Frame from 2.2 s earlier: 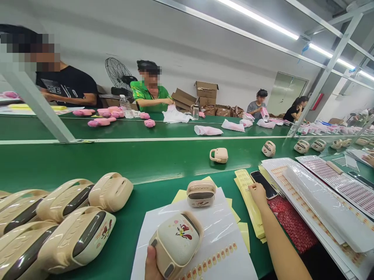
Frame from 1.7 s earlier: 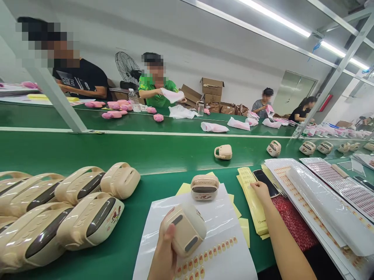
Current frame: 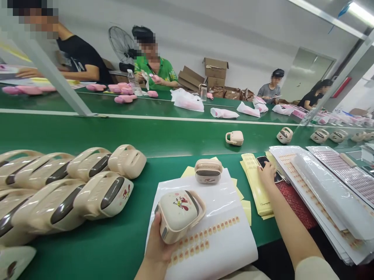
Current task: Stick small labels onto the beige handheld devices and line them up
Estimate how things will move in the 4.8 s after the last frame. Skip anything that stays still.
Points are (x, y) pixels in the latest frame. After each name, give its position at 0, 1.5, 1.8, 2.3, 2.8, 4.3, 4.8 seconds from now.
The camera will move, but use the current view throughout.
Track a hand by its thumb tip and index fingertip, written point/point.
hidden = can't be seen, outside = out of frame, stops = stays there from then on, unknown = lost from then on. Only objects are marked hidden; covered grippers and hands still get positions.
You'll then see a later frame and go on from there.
beige handheld device with handle: (180, 214) (183, 216) (182, 218) (184, 220) (176, 221) (199, 234) (196, 236)
left hand: (157, 211)/(169, 199) (163, 220)/(178, 204) (161, 221)/(175, 204) (169, 221)/(176, 210) (158, 224)/(166, 211) (195, 261)/(191, 225) (199, 258)/(188, 222)
right hand: (259, 167)/(262, 162) (195, 218)/(200, 212) (195, 218)/(200, 213) (191, 220)/(197, 198) (208, 244)/(204, 243) (201, 229)/(202, 232) (199, 241)/(194, 233)

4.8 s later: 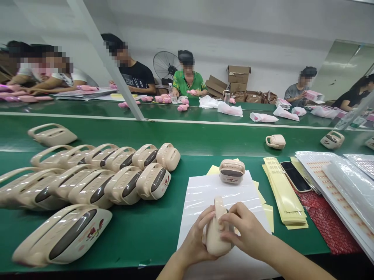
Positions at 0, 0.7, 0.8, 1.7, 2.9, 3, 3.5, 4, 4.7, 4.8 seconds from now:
beige handheld device with handle: (219, 230) (220, 230) (219, 224) (245, 136) (263, 138) stops
beige handheld device with handle: (154, 181) (154, 181) (154, 181) (154, 181) (216, 206) (215, 204) (213, 205) (215, 201) (224, 202) (224, 202)
left hand: (222, 251)/(214, 215) (221, 262)/(209, 215) (215, 252)/(204, 205) (212, 203)/(215, 197) (198, 194)/(213, 188) (197, 193)/(210, 187) (195, 195)/(210, 187) (202, 189)/(210, 185) (217, 188)/(215, 184) (216, 189)/(215, 184)
right hand: (223, 235)/(219, 225) (221, 205)/(217, 209) (227, 201)/(229, 210) (227, 135)/(229, 128) (278, 167)/(278, 167) (282, 169)/(283, 169) (281, 170)/(281, 171) (273, 166)/(276, 168) (231, 195)/(235, 191) (236, 190)/(238, 188)

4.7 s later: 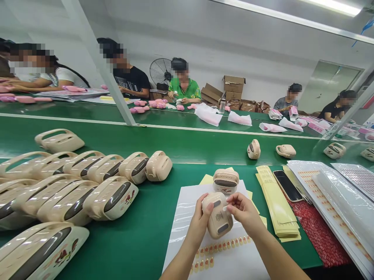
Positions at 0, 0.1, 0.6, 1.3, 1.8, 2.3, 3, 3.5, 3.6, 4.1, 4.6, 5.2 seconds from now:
beige handheld device with handle: (217, 215) (217, 215) (198, 216) (187, 190) (188, 200) stops
beige handheld device with handle: (41, 251) (41, 251) (41, 251) (41, 251) (41, 251) (96, 251) (178, 251) (197, 238) (210, 244) (226, 238) (225, 236) (217, 238)
left hand: (210, 200)/(208, 195) (209, 200)/(208, 195) (177, 213)/(190, 201) (197, 201)/(200, 191) (72, 243)/(11, 249) unknown
right hand: (224, 207)/(228, 203) (229, 202)/(232, 200) (242, 200)/(243, 199) (240, 193)/(241, 191) (240, 194)/(242, 193) (235, 204)/(238, 201) (203, 214)/(202, 216) (230, 197)/(229, 200) (242, 204)/(242, 203) (231, 234)/(234, 233) (230, 232)/(233, 236) (272, 186)/(274, 187)

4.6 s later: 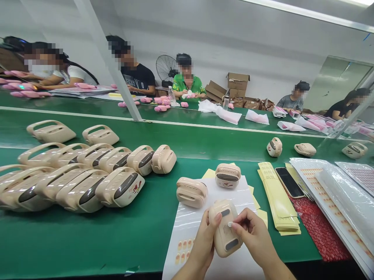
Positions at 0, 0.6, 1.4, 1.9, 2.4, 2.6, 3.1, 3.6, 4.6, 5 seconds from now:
beige handheld device with handle: (226, 227) (219, 228) (133, 264) (154, 247) (170, 246) (171, 245) (173, 244) (175, 244) (177, 248) (166, 248)
left hand: (219, 211)/(221, 207) (207, 208)/(220, 208) (98, 277)/(125, 236) (117, 271)/(147, 234) (142, 261)/(168, 235) (149, 258)/(171, 233) (151, 260)/(173, 237) (155, 252)/(175, 230) (157, 261)/(160, 239) (155, 262)/(159, 237)
right hand: (230, 222)/(233, 227) (273, 182)/(275, 183) (220, 257)/(210, 257) (222, 250)/(215, 253) (188, 241)/(189, 242) (190, 241)/(190, 244) (193, 241)/(193, 243) (195, 238)/(196, 236) (214, 229)/(210, 229) (216, 250)/(209, 252)

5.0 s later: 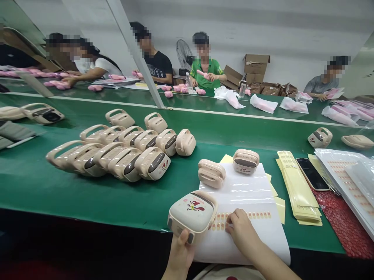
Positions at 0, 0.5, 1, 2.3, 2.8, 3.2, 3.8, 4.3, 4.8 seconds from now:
beige handheld device with handle: (212, 173) (212, 173) (212, 173) (212, 173) (212, 173) (212, 173) (221, 191) (188, 197) (194, 201)
beige handheld device with handle: (192, 217) (197, 223) (219, 233) (249, 211) (271, 128) (273, 128) (280, 129) stops
left hand: (183, 226)/(185, 208) (212, 243)/(184, 209) (213, 239)/(215, 214) (227, 227)/(224, 199) unknown
right hand: (232, 226)/(226, 227) (233, 209)/(234, 210) (221, 220)/(223, 222) (253, 190)/(256, 195) (274, 126)/(276, 126) (258, 126)/(262, 121) (230, 172)/(223, 176) (226, 232)/(223, 226) (227, 228)/(220, 229)

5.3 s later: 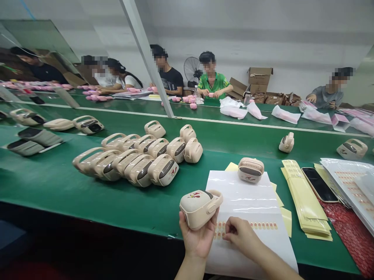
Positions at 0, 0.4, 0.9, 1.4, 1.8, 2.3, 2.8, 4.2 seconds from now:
beige handheld device with handle: (200, 208) (209, 209) (211, 210) (213, 213) (202, 213) (189, 214) (188, 222) (214, 235)
left hand: (179, 211)/(193, 198) (195, 212)/(204, 199) (198, 212)/(206, 200) (199, 214)/(212, 202) (186, 214)/(200, 201) (169, 221)/(177, 206) (181, 243)/(186, 208) (211, 264)/(211, 212)
right hand: (227, 235)/(228, 232) (218, 210)/(225, 212) (222, 211)/(225, 213) (221, 213)/(222, 199) (228, 229)/(224, 226) (232, 230)/(226, 235) (230, 230)/(227, 234) (225, 225)/(221, 229)

